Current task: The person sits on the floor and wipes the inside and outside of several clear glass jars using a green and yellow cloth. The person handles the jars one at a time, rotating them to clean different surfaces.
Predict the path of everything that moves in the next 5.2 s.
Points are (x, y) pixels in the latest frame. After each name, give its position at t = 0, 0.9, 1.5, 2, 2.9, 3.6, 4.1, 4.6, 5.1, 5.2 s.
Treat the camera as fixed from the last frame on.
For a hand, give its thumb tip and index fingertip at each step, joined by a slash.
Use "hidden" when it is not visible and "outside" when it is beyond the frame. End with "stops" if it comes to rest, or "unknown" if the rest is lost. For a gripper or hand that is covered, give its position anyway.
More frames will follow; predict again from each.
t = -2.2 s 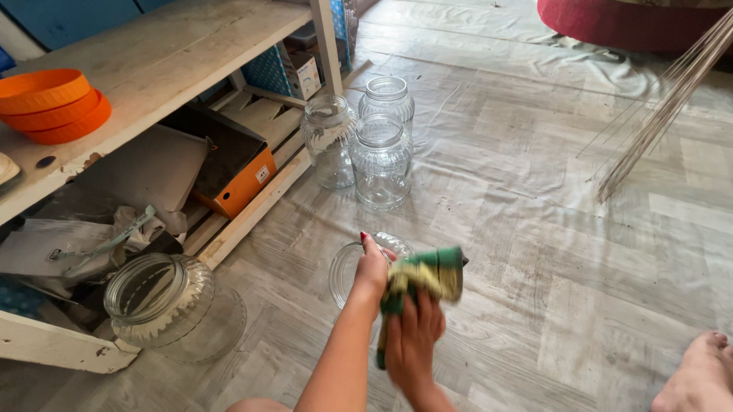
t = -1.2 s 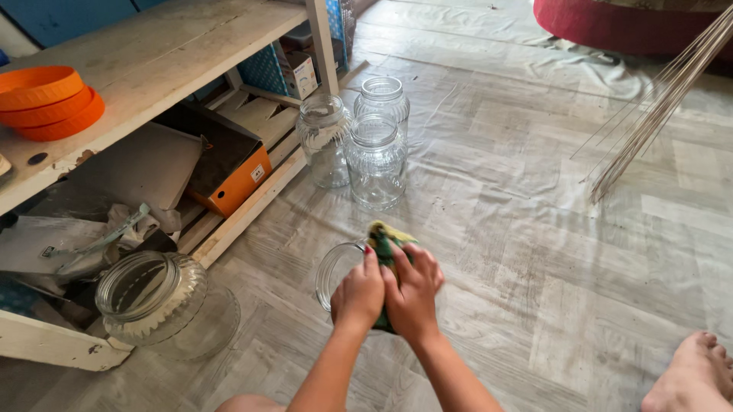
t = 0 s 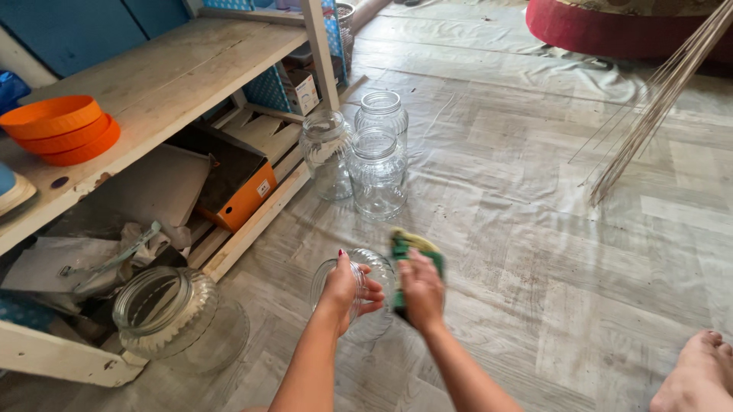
clear ribbed glass jar: (361, 294) (374, 295) (376, 295) (378, 283) (379, 289) (371, 287) (370, 286) (379, 285) stops
green and yellow striped cloth: (416, 263) (376, 269) (379, 258) (406, 308) (395, 284) (412, 288) (413, 280) (465, 256) (476, 219) (459, 211)
left hand: (340, 254)/(367, 270) (336, 249)/(364, 269) (346, 248)/(378, 265) (341, 242)/(368, 259) (339, 247)/(367, 266) (337, 245)/(367, 262) (336, 245)/(365, 262) (347, 241)/(378, 262) stops
right hand: (406, 264)/(412, 251) (384, 288)/(389, 265) (372, 252)/(369, 243) (375, 324)/(383, 299) (372, 290)/(387, 255) (403, 306)/(428, 275) (385, 341)/(418, 284) (487, 228)/(483, 223) (481, 188)/(473, 185) (467, 185)/(470, 173)

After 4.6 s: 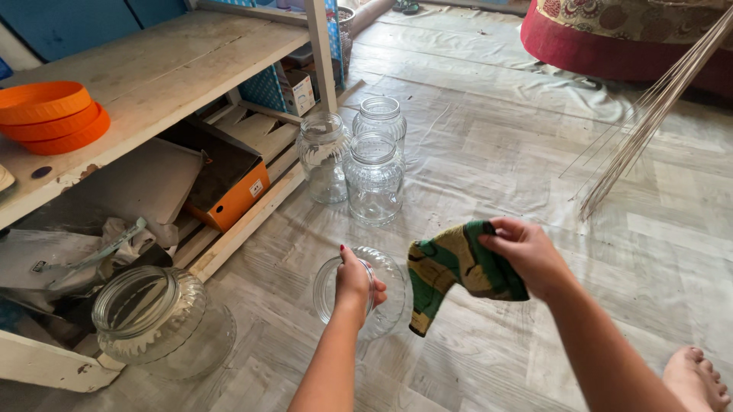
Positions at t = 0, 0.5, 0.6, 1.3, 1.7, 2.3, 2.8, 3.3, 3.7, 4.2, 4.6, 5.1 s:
clear ribbed glass jar: (372, 292) (374, 292) (373, 293) (361, 301) (359, 308) (352, 305) (357, 304) (356, 299) (367, 292) (363, 287) (357, 285) (347, 291)
green and yellow striped cloth: (460, 265) (475, 229) (458, 221) (419, 212) (339, 227) (389, 272) (380, 273) (371, 276) (400, 282) (380, 277) (397, 273) (357, 286)
left hand: (342, 246)/(372, 268) (344, 244)/(372, 265) (340, 244)/(369, 266) (296, 266)/(324, 282) (297, 274)/(317, 278) (284, 268)/(312, 290) (308, 271)/(326, 285) (333, 263)/(354, 283) (369, 252)/(361, 261) (355, 236)/(353, 253) (346, 248)/(357, 268) (315, 260)/(329, 271)
right hand: (483, 239)/(480, 233) (480, 198)/(473, 196) (468, 195)/(471, 183) (416, 167)/(406, 151) (417, 166)/(405, 162) (419, 242)/(415, 233) (361, 277)/(360, 253) (365, 273)/(365, 248) (372, 299)/(387, 269) (365, 286)/(378, 256) (401, 249)/(399, 245) (373, 264)/(359, 255)

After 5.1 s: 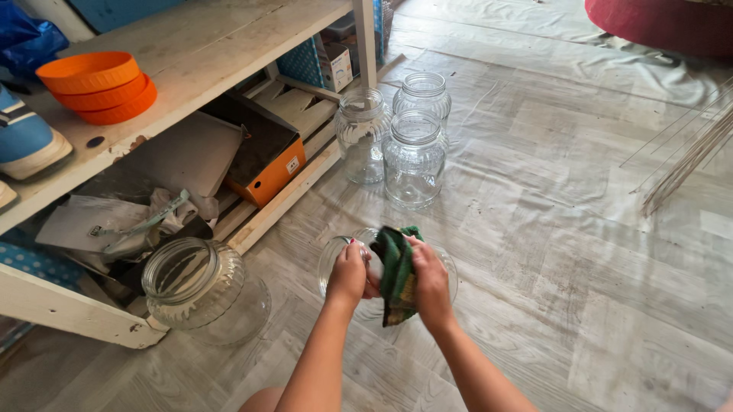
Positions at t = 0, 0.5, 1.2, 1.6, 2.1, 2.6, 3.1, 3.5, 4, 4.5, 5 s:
clear ribbed glass jar: (386, 276) (384, 277) (384, 274) (384, 274) (383, 273) (384, 271) (387, 271) (388, 285) (409, 300) (406, 296) (407, 293)
green and yellow striped cloth: (397, 272) (406, 285) (423, 266) (426, 268) (448, 253) (427, 263) (419, 268) (426, 277) (427, 285) (435, 278) (461, 302)
left hand: (355, 243)/(369, 254) (366, 241)/(377, 259) (388, 247)/(380, 253) (393, 248)/(383, 254) (393, 244)/(383, 252) (398, 244)/(385, 252) (396, 245)/(387, 253) (380, 242)/(394, 254) (384, 260)/(391, 283) (369, 253)/(385, 282) (387, 248)/(402, 282)
right hand: (416, 251)/(402, 241) (408, 246)/(416, 248) (378, 285)/(410, 231) (387, 283)/(409, 233) (474, 212)/(468, 215) (420, 260)/(425, 230) (436, 240)/(427, 228) (412, 244)/(413, 230) (402, 296)/(404, 264) (418, 272)/(418, 248) (461, 276)/(457, 258)

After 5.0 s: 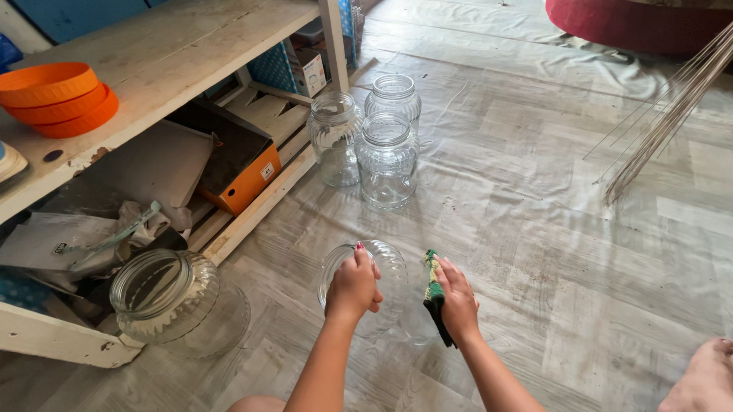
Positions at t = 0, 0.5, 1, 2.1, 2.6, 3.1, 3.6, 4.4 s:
clear ribbed glass jar: (381, 291) (383, 291) (389, 286) (403, 291) (395, 293) (394, 282) (387, 279) (380, 279)
green and yellow striped cloth: (436, 296) (387, 260) (420, 286) (435, 284) (412, 255) (452, 303) (440, 266) (412, 257)
left hand: (359, 247)/(377, 280) (366, 241)/(385, 271) (383, 243)/(394, 264) (399, 245)/(407, 263) (387, 247)/(405, 277) (383, 236)/(404, 264) (374, 231)/(394, 258) (356, 232)/(379, 255)
right hand: (435, 271)/(431, 254) (374, 239)/(370, 233) (402, 300)/(409, 257) (420, 288)/(427, 250) (408, 242)/(406, 233) (458, 285)/(459, 267) (436, 259)/(431, 241) (406, 259)/(402, 240)

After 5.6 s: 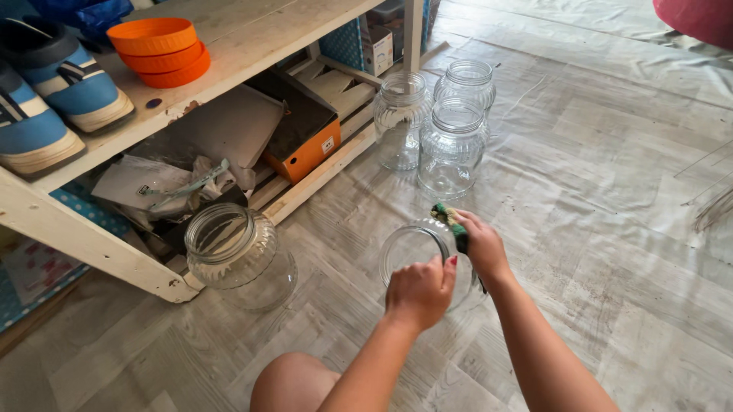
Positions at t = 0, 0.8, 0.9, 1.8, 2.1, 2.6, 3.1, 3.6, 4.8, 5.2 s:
clear ribbed glass jar: (431, 267) (425, 268) (423, 266) (466, 262) (456, 265) (455, 269) (454, 273) (450, 276) (445, 279) (454, 275)
green and yellow striped cloth: (454, 229) (439, 227) (467, 257) (532, 255) (505, 236) (499, 234) (474, 227) (451, 232) (449, 233) (462, 225)
left hand: (450, 258)/(439, 274) (433, 226)/(441, 258) (435, 223)/(442, 253) (388, 255)/(400, 268) (395, 264)/(407, 276) (400, 274)/(402, 293) (435, 265)/(397, 227) (452, 283)/(405, 237) (450, 284)/(403, 241) (462, 304)/(402, 243)
right hand: (458, 223)/(452, 208) (448, 220)/(441, 214) (464, 259)/(466, 240) (558, 242)/(520, 227) (523, 231)/(499, 224) (516, 230)/(500, 220) (444, 232)/(449, 197) (421, 248)/(409, 219) (435, 262)/(429, 224) (452, 240)/(443, 204)

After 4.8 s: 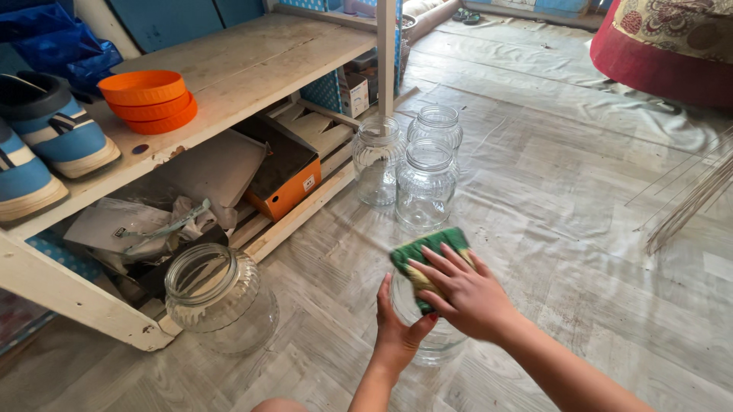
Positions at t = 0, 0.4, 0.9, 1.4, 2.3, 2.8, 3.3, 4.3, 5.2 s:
clear ribbed glass jar: (432, 309) (440, 304) (434, 299) (438, 297) (440, 296) (438, 297) (446, 290) (448, 294) (434, 301)
green and yellow striped cloth: (433, 264) (444, 255) (428, 303) (427, 265) (419, 273) (463, 283) (471, 249) (474, 322) (471, 273)
left hand: (437, 313)/(389, 274) (450, 333)/(388, 275) (434, 340)/(399, 287) (441, 345)/(394, 290) (446, 342)/(400, 291) (412, 245)/(400, 227) (420, 234)/(415, 225) (456, 251)/(440, 234) (441, 253)/(403, 227)
right hand: (421, 293)/(414, 256) (435, 270)/(425, 237) (413, 337)/(400, 301) (394, 280)/(392, 246) (390, 292)/(387, 258) (460, 283)/(462, 254) (481, 243)/(476, 229) (486, 311)/(465, 303) (489, 286)/(475, 272)

